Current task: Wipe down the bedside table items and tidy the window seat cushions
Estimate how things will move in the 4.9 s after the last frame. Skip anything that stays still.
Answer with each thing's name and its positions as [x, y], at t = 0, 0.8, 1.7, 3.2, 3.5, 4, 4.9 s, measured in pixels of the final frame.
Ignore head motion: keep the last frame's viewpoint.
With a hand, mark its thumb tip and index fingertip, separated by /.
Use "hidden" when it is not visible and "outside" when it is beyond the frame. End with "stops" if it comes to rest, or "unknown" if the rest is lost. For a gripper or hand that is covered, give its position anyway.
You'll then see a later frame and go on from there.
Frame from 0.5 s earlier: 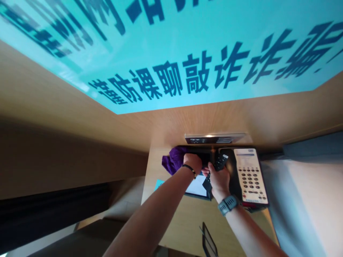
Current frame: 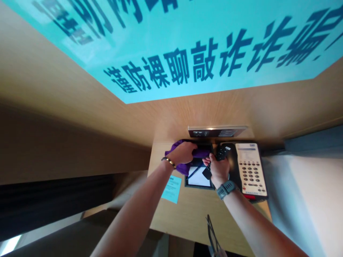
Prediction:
black remote control: [215, 161] [196, 152] [201, 145] stops
purple cloth: [183, 157] [159, 160] [134, 179] [152, 222] [162, 240] [159, 226] [137, 219]
blue pen: [194, 172] [194, 172] [194, 174] hidden hidden hidden [182, 187]
left hand: [186, 155]/[195, 152] [160, 175]/[160, 161] [132, 182]/[128, 170] [136, 236]/[140, 210] [149, 246]/[155, 226] [131, 245]/[145, 226] [136, 221]/[133, 218]
right hand: [209, 152]/[213, 153] [187, 154]/[186, 150] [199, 169]/[200, 172] [166, 208]/[167, 211] [149, 226]/[153, 227] [147, 230]/[153, 222] [192, 192]/[188, 186]

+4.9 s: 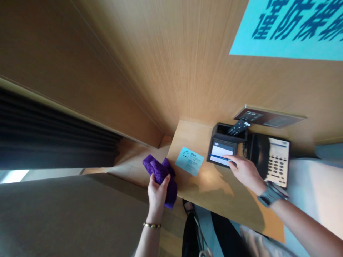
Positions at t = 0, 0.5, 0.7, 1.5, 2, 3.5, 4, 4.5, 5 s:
purple cloth: [162, 177] [175, 174] stops
light blue recycling card: [189, 161] [189, 161] [189, 161] [189, 161] [189, 161] [191, 154] [188, 130] stops
left hand: [170, 175]/[163, 174] [194, 163]/[192, 161] [217, 159]/[216, 167] [217, 155]/[219, 154] [213, 153]/[212, 149] [193, 159]/[189, 150] [190, 136]/[186, 127] [191, 136]/[187, 128] [184, 137]/[184, 128]
right hand: [229, 164]/[222, 159] [228, 161]/[221, 159] [228, 160]/[220, 159] [238, 155]/[232, 148] [236, 154]/[230, 147] [237, 150]/[241, 141] [240, 139]/[240, 137] [237, 138]/[238, 136] [241, 140]/[243, 135]

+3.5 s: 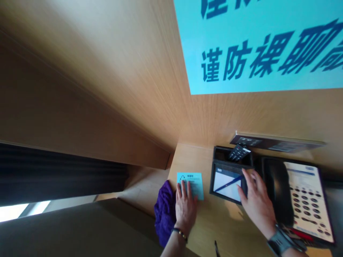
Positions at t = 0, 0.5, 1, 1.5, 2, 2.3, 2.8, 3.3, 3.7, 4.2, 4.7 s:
purple cloth: [165, 213] [165, 213] [165, 213] [165, 213] [165, 213] [165, 213] [172, 202] [276, 214] [288, 193] outside [322, 244]
blue pen: [229, 183] [229, 183] [229, 183] [229, 183] [228, 181] [229, 180] [225, 177] stops
light blue recycling card: [190, 186] [186, 155] stops
left hand: [192, 192]/[187, 180] [188, 163]/[184, 152] [188, 163]/[184, 153] [180, 167]/[179, 155] [219, 187]/[220, 186] [219, 185]/[221, 187] [183, 209]/[176, 196] [266, 215]/[272, 194] [304, 219]/[309, 205] outside outside
right hand: [239, 186]/[243, 172] [240, 170]/[244, 164] [237, 168]/[241, 163] [243, 170]/[246, 163] [242, 190]/[237, 184] [241, 191]/[234, 180] [243, 193]/[236, 185] [330, 230]/[327, 212] [342, 229]/[324, 217] outside/[321, 216] outside

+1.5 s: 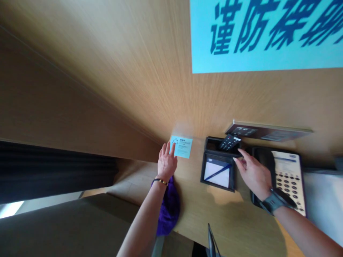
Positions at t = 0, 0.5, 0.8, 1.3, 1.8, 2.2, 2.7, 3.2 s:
purple cloth: [169, 208] [169, 208] [169, 208] [170, 192] [294, 196] [297, 177] outside [315, 221]
left hand: [174, 158]/[173, 147] [213, 176]/[213, 175] [213, 174]/[214, 176] [177, 199]/[170, 187] [259, 199]/[264, 180] [287, 200]/[292, 188] [333, 171]/[330, 157] [319, 251]/[313, 236]
right hand: [237, 159]/[239, 153] [234, 178]/[230, 172] [233, 178]/[227, 169] [236, 181]/[229, 174] [309, 207]/[307, 192] [317, 205]/[301, 197] [318, 211]/[298, 196] [335, 217]/[322, 212]

